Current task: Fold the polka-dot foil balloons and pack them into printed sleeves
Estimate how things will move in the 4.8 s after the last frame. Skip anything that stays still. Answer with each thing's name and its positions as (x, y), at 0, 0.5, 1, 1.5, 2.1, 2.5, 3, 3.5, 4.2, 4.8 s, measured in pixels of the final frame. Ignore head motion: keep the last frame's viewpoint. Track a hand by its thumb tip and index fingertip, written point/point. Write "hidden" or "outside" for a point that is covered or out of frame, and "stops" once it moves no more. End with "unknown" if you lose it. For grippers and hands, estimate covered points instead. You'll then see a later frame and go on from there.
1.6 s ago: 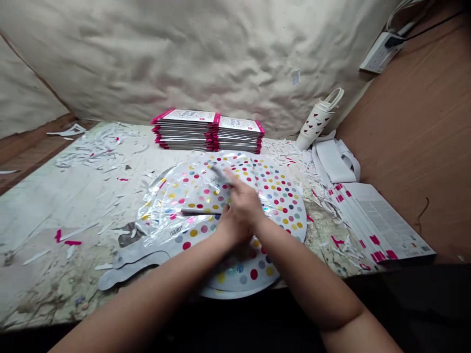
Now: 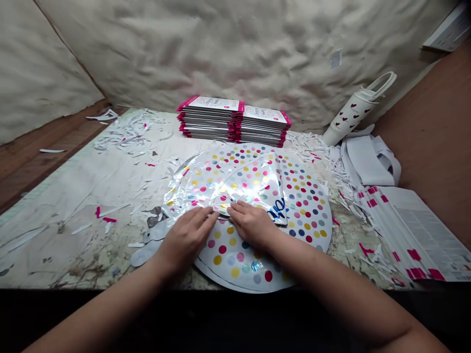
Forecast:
polka-dot foil balloon: (243, 191) (248, 196) (253, 230) (244, 217) (242, 220) (251, 218) (278, 253) (275, 215) (271, 214) (265, 207)
printed sleeve with pink trim: (427, 230) (427, 230) (427, 230) (427, 230) (427, 230) (427, 230) (427, 230) (427, 230) (427, 230) (428, 221)
left hand: (211, 228)/(220, 216) (211, 213)/(218, 199) (278, 219)/(286, 202) (215, 207)/(223, 192) (255, 262)/(253, 230) (256, 254)/(253, 226) (255, 254)/(277, 244) (264, 220)/(255, 228) (270, 218)/(257, 220) (260, 202)/(258, 191)
right hand: (232, 218)/(226, 210) (257, 221)/(245, 219) (295, 246)/(282, 243) (280, 207)/(290, 217) (268, 210)/(268, 193) (284, 233)/(273, 232) (297, 257)/(280, 245) (288, 212)/(287, 216) (262, 216)/(264, 196) (443, 224)/(439, 216)

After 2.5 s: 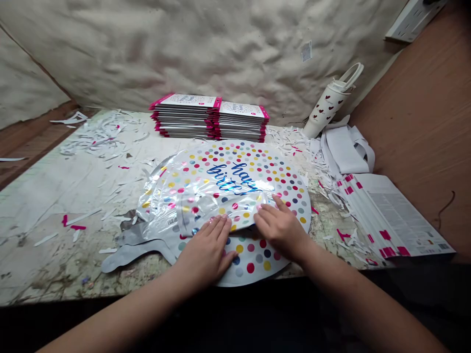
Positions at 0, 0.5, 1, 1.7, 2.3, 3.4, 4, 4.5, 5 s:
polka-dot foil balloon: (228, 214) (255, 246) (253, 209) (249, 209) (240, 202) (291, 186) (257, 187) (265, 191) (264, 192)
printed sleeve with pink trim: (399, 214) (399, 214) (399, 214) (399, 214) (394, 203) (260, 221) (246, 265) (247, 271) (252, 269)
left hand: (234, 249)/(232, 222) (233, 249)/(255, 238) (241, 215)/(232, 223) (245, 212)/(234, 216) (232, 197)/(233, 186) (288, 271)/(285, 239) (252, 232)/(246, 224) (267, 240)/(252, 222) (269, 218)/(255, 230)
right hand: (259, 226)/(250, 226) (274, 248)/(256, 238) (266, 205)/(266, 210) (240, 211)/(243, 191) (406, 205)/(405, 197) (297, 188)/(297, 185) (265, 185)/(266, 184) (272, 189)/(271, 189) (273, 191)/(273, 191)

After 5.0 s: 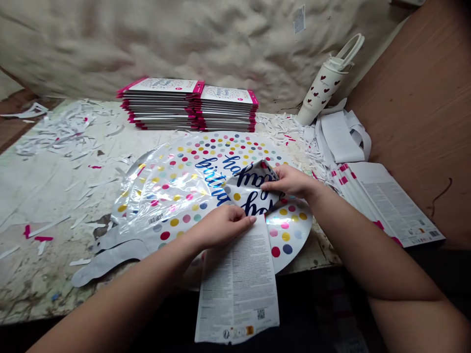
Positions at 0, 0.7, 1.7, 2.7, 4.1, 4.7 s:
polka-dot foil balloon: (252, 190) (245, 206) hidden hidden hidden hidden
printed sleeve with pink trim: (238, 277) (245, 281) (237, 240) (247, 251) (244, 231) (238, 217)
left hand: (257, 220)/(242, 232) (256, 230)/(255, 235) (226, 212)/(218, 185) (227, 225)/(223, 240) (230, 230)/(229, 251) (229, 226)/(233, 254)
right hand: (261, 190)/(262, 188) (243, 202)/(245, 196) (251, 211)/(246, 189) (240, 220)/(234, 223) (312, 191)/(309, 191) (304, 205)/(305, 182)

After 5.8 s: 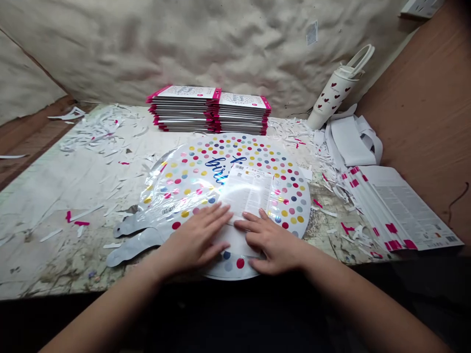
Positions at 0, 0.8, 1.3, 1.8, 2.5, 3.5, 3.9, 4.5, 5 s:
printed sleeve with pink trim: (247, 199) (234, 200) (239, 200) (249, 202) (291, 180) (184, 89) stops
polka-dot foil balloon: (221, 191) (221, 191) (221, 191) (221, 191) (221, 191) (234, 195) (237, 198) (250, 191) (256, 193)
left hand: (226, 245)/(235, 217) (228, 229)/(234, 227) (232, 222)/(236, 224) (235, 222)/(237, 234) (249, 199)/(242, 150) (231, 291)/(247, 258) (225, 255)/(233, 260) (239, 240)/(233, 248) (175, 234)/(174, 195)
right hand: (251, 264)/(246, 249) (259, 236)/(245, 226) (254, 233)/(245, 223) (248, 227)/(238, 222) (315, 177)/(311, 167) (278, 264)/(260, 254) (293, 246)/(287, 250) (262, 250)/(258, 231) (281, 241)/(270, 238)

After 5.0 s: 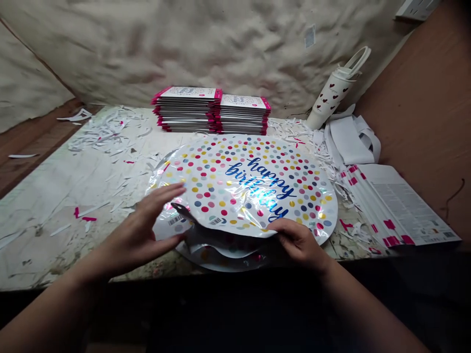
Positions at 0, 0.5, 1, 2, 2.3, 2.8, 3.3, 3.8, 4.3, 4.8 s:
polka-dot foil balloon: (256, 189) (250, 191) (243, 185) (234, 167) (239, 171) (235, 163) (244, 166) (241, 168) (229, 150) (204, 166)
left hand: (178, 227)/(178, 189) (203, 244)/(216, 239) (192, 225)/(201, 214) (180, 171)/(170, 170) (181, 181)/(175, 191) (234, 213)/(228, 189) (250, 200)/(246, 179) (260, 199)/(249, 181) (261, 205)/(250, 183) (230, 213)/(228, 212)
right hand: (280, 235)/(269, 232) (312, 238)/(295, 219) (317, 215)/(303, 207) (286, 167)/(293, 172) (293, 165)/(296, 165) (284, 189)/(280, 171) (250, 199)/(249, 185) (292, 205)/(290, 188) (207, 164)/(216, 131) (212, 189)/(200, 173)

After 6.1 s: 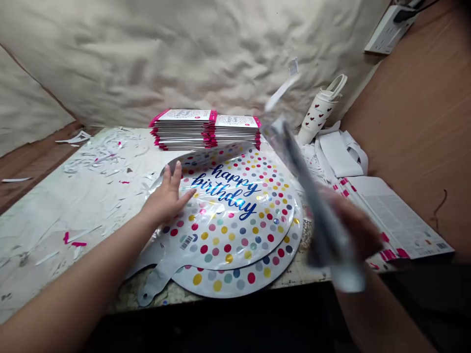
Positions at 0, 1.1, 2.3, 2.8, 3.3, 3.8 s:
polka-dot foil balloon: (316, 201) (235, 231) (228, 227) (233, 229) (257, 259) (248, 221)
left hand: (195, 190)/(179, 166) (267, 220)/(274, 203) (241, 271)/(243, 238) (231, 251)/(236, 231) (237, 268)/(255, 259) (241, 231)/(234, 236)
right hand: (299, 220)/(300, 202) (267, 257)/(257, 256) (253, 218)/(258, 198) (262, 253)/(250, 247) (272, 267)/(258, 262) (261, 207)/(260, 209)

